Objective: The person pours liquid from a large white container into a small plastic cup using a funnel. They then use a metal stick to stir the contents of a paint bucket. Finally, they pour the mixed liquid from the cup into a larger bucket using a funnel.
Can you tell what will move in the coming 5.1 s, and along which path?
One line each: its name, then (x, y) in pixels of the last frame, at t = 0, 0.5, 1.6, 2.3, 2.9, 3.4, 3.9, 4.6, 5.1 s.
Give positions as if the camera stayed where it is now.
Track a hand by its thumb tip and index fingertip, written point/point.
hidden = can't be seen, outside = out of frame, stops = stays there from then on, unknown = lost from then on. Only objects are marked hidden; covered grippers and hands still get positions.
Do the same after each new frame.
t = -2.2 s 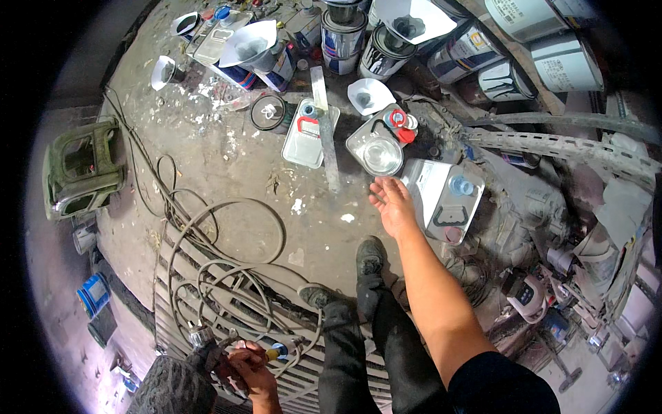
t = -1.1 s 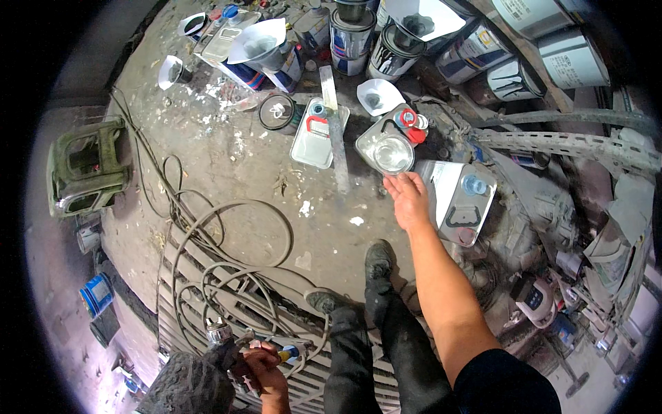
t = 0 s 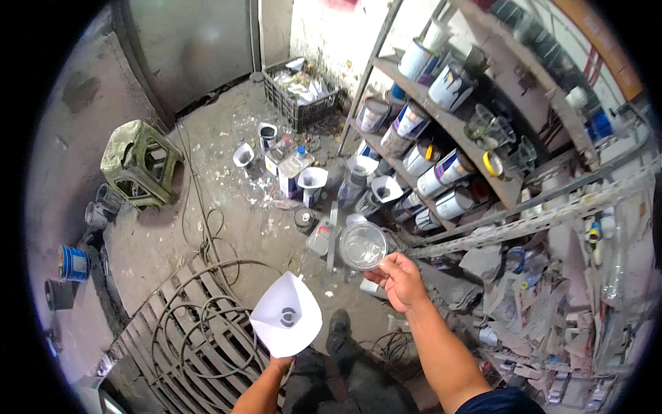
clear plastic measuring cup: (363, 246) (335, 307) (306, 344) (248, 365) (222, 363) (206, 351) (195, 360) (212, 363) (252, 356)
spray gun with grey paint cup: (275, 331) (291, 336) (289, 338) (281, 338) (278, 333) (274, 337) (275, 334) (275, 335) (277, 340)
white paper strainer funnel: (287, 315) (307, 298) (307, 291) (297, 288) (295, 286) (288, 284) (286, 280) (285, 282) (289, 288)
left hand: (295, 345)/(292, 339) (297, 339)/(294, 332) (298, 344)/(294, 339) (290, 344)/(287, 338) (284, 342)/(285, 340) (282, 343)/(282, 340) (279, 342)/(281, 339) (280, 345)/(282, 342) (284, 347)/(285, 344)
right hand: (383, 262)/(381, 263) (382, 313)/(382, 316) (368, 354)/(377, 348) (324, 388)/(327, 368) (295, 400)/(308, 393) (290, 401)/(302, 410) (290, 412)/outside (304, 411)/outside (319, 397)/(324, 395)

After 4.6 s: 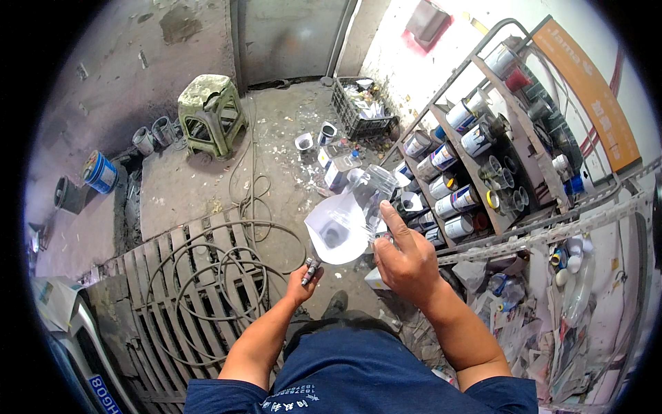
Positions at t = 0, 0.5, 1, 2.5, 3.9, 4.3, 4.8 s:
clear plastic measuring cup: (370, 194) (382, 200) (408, 211) (372, 239) stops
spray gun with grey paint cup: (312, 268) (312, 272) (304, 296) (286, 264) (312, 256) (314, 254) (294, 256)
white paper strainer funnel: (336, 230) (338, 235) (332, 257) (273, 256) (334, 197) (348, 205) (389, 230)
left hand: (313, 277)/(316, 275) (315, 279)/(317, 278) (313, 294)/(312, 288) (302, 273)/(303, 278) (310, 271)/(311, 269) (312, 271)/(312, 267) (309, 269)/(308, 272)
right hand: (384, 246)/(389, 244) (390, 243)/(394, 242) (421, 232)/(420, 234) (368, 252)/(360, 250) (347, 232)/(349, 227) (363, 241)/(363, 235) (386, 251)/(387, 250)

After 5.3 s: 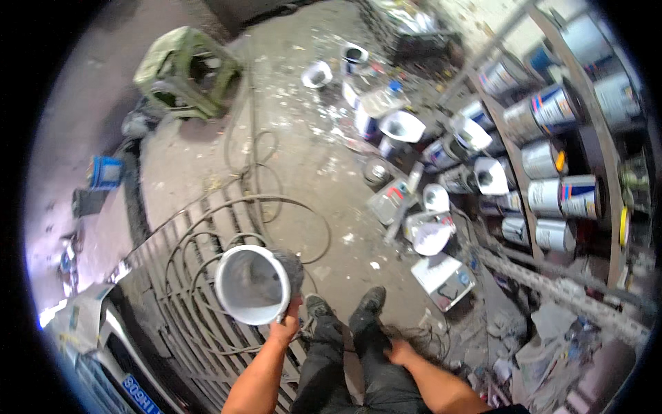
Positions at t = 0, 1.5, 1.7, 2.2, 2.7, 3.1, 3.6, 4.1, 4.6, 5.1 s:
spray gun with grey paint cup: (260, 286) (77, 243) (72, 229) (65, 200) (56, 219) (59, 207) (78, 224) (88, 232) (85, 216) (59, 209)
round spray gun cup lid: hidden (89, 183) (89, 183) (89, 183) (89, 183) (89, 183) (89, 183) (91, 184) (74, 184) hidden
left hand: (295, 298)/(297, 304) (90, 233)/(94, 236) (81, 220)/(85, 223) (66, 208)/(67, 208) (57, 206)/(59, 206) (59, 204)/(59, 206) (77, 215)/(79, 218) (91, 216)/(93, 216) (84, 209)/(85, 215) (59, 207)/(62, 208)
right hand: (384, 348)/(390, 340) (273, 72)/(271, 70) (222, 64)/(222, 64) (149, 89)/(150, 91) (121, 100)/(123, 104) (94, 119)/(95, 122) (91, 152)/(94, 150) (96, 183)/(90, 188) (71, 183)/(75, 182) unknown

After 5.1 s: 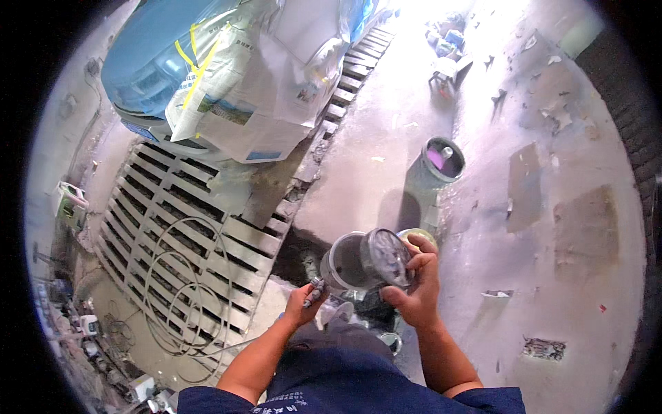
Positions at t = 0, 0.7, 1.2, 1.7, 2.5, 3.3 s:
spray gun with grey paint cup: (346, 266) (383, 288) (385, 290) (383, 293) (381, 269) (389, 273)
round spray gun cup lid: (389, 259) (408, 299) (411, 297) (407, 303) (419, 274) (418, 287)
left hand: (327, 294)/(322, 292) (344, 309)/(338, 302) (352, 309)/(342, 305) (350, 312)/(342, 306) (347, 289)/(341, 289) (364, 292)/(356, 287)
right hand: (382, 288)/(409, 261) (403, 326)/(399, 273) (398, 324)/(399, 273) (392, 325)/(404, 273) (393, 287)/(427, 242) (389, 311)/(406, 260)

